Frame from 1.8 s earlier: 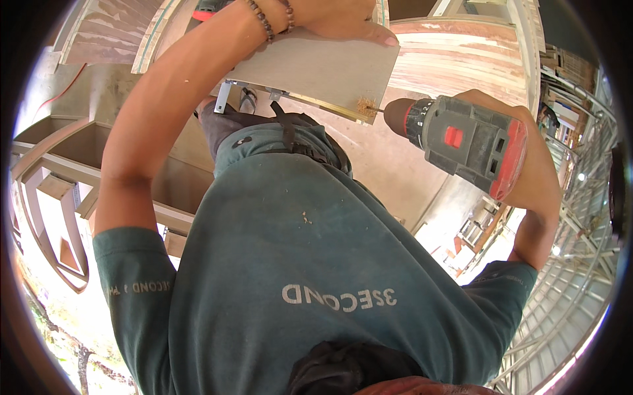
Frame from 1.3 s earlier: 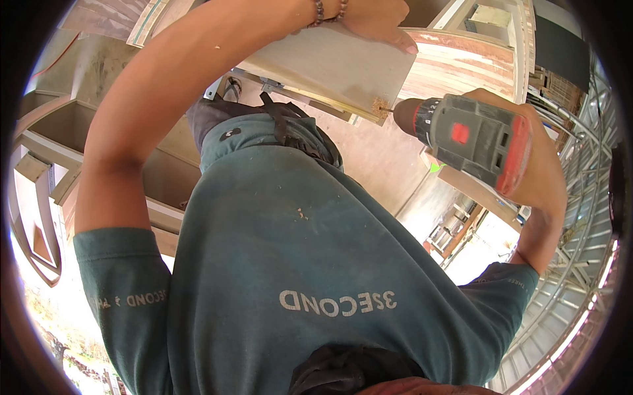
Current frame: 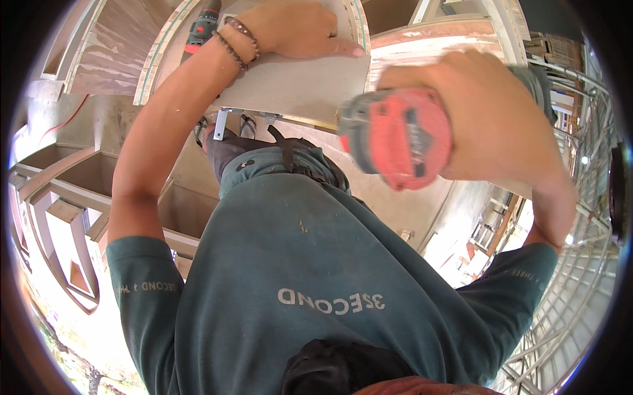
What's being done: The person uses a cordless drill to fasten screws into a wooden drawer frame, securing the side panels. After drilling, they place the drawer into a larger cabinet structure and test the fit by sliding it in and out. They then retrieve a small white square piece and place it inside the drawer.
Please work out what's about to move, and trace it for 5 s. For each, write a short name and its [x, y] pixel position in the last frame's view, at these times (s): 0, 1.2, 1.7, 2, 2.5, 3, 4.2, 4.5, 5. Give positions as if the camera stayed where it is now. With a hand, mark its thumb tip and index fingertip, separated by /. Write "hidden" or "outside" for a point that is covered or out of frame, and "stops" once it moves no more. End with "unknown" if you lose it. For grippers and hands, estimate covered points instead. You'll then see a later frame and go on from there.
grey and red cordless drill with yellow battery tab: [396, 136] [494, 182] [399, 198] [391, 188] [436, 144] [422, 98] hidden hidden hidden
dark grey and red cordless driver: [201, 32] [201, 32] [201, 32] [201, 32] [201, 32] [201, 32] [201, 32] [201, 32] [215, 27]
wooden drawer box: [297, 87] [289, 86] [262, 72] stops
left hand: [361, 48]/[306, 39] [346, 51]/[309, 42] [267, 23]/[263, 8] [320, 164]/[343, 135] [381, 147]/[399, 111] [366, 75]/[459, 54] unknown
right hand: [421, 152]/[401, 94] [470, 198]/[478, 169] [391, 197]/[398, 186] [385, 182]/[391, 174] [427, 138]/[437, 129] [411, 86]/[392, 42] [113, 126]/[110, 100] [157, 79]/[169, 51] [203, 33]/[231, 24]

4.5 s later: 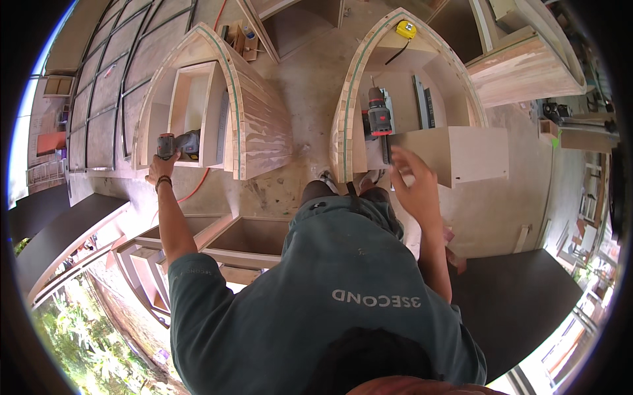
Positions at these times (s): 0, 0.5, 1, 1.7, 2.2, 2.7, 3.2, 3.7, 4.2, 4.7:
dark grey and red cordless driver: [378, 117] [379, 109] [328, 122] [274, 189] [161, 91] [177, 105] stops
wooden drawer box: [453, 155] [453, 155] [453, 155] [453, 155] [453, 155] [453, 155] [453, 155] [457, 146] [468, 176] [424, 155]
left hand: [179, 153]/[161, 157] [179, 158]/[163, 157] [341, 160]/[374, 152] [279, 197]/[251, 160] [166, 89]/[139, 97] [177, 98]/[157, 101] [232, 79]/[218, 66] [495, 143]/[481, 125] [513, 204]/[500, 182] [466, 270]/[496, 217]
right hand: [394, 168]/[396, 148] [371, 115]/[386, 103] [351, 140]/[374, 80] [322, 212]/[335, 115] [375, 197]/[397, 158] [383, 209]/[396, 185] [464, 195]/[467, 188] [418, 211]/[419, 205] [445, 223]/[444, 218] [443, 196]/[426, 182]

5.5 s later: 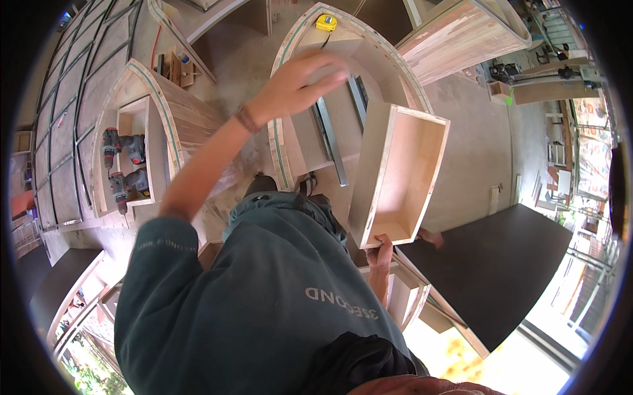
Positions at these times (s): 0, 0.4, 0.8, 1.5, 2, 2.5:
wooden drawer box: [399, 176] [376, 164] [366, 158] [358, 146] [357, 136] [349, 113]
left hand: [343, 83]/[343, 72] [266, 162]/[260, 153] [270, 147]/[262, 136] [289, 109]/[264, 92] stops
right hand: [377, 237]/[375, 226] [377, 218]/[373, 211] [372, 207]/[368, 203] [367, 194]/[363, 195] [370, 182]/[364, 182] [366, 159]/[359, 158]

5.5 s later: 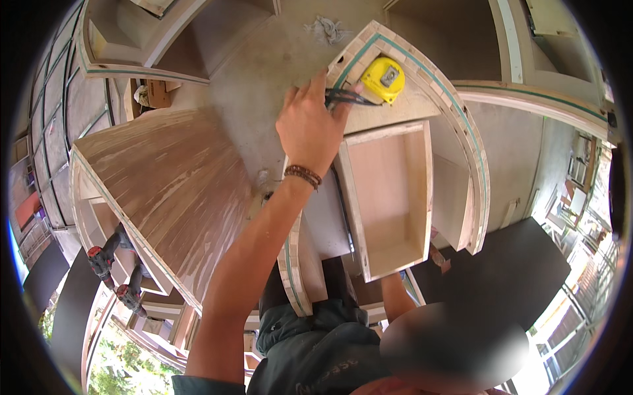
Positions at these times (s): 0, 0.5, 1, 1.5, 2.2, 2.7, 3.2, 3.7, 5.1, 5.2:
wooden drawer box: hidden hidden [371, 185] [365, 177] [369, 186] [370, 188] [378, 196] [383, 231] [385, 205] [385, 205]
left hand: [357, 94]/[324, 80] [355, 91]/[320, 80] [345, 80]/[304, 72] [309, 55]/[272, 30] [321, 108]/[287, 71] [321, 104]/[290, 69] [326, 106]/[295, 72] [331, 108]/[302, 77] [328, 102]/[300, 73] [327, 102]/[300, 73]

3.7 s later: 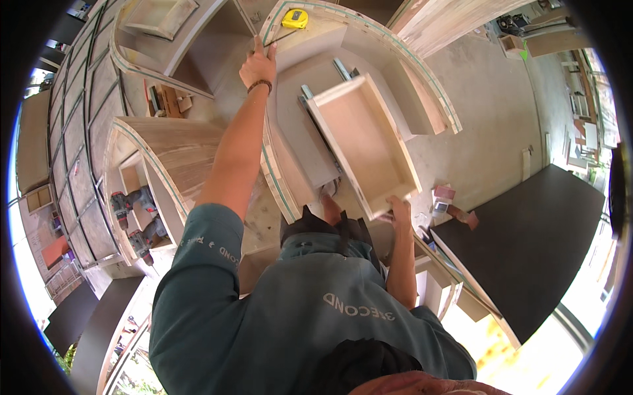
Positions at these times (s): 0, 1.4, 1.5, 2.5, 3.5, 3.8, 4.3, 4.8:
wooden drawer box: [363, 146] [350, 113] [350, 113] [346, 106] [352, 116] [375, 167] [376, 169] [347, 108]
right hand: [389, 198]/[387, 199] [396, 214]/[394, 207] [394, 213]/[392, 207] [373, 165]/[373, 160] [357, 195]/[360, 183] [379, 240]/[378, 228] [382, 236]/[380, 223] [378, 232]/[385, 216]

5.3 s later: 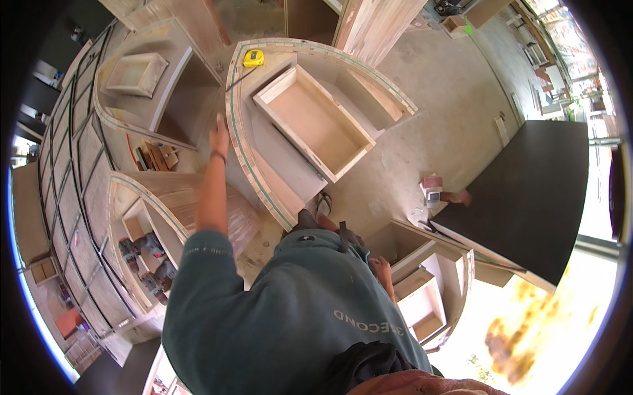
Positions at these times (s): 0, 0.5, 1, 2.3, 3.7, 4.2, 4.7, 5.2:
left hand: [220, 118]/[226, 123] [269, 219]/[271, 220] [291, 207]/[287, 208] [470, 83]/[466, 93] [512, 54]/[508, 53] [507, 50]/[503, 51] [516, 31]/[512, 30] [515, 27]/[512, 27]
right hand: [370, 260]/[371, 257] [354, 263]/[355, 259] [368, 225]/[368, 221] [478, 192]/[476, 193] [518, 97]/[517, 100] [534, 79]/[533, 80] [527, 60]/[526, 60] [530, 51]/[529, 51]

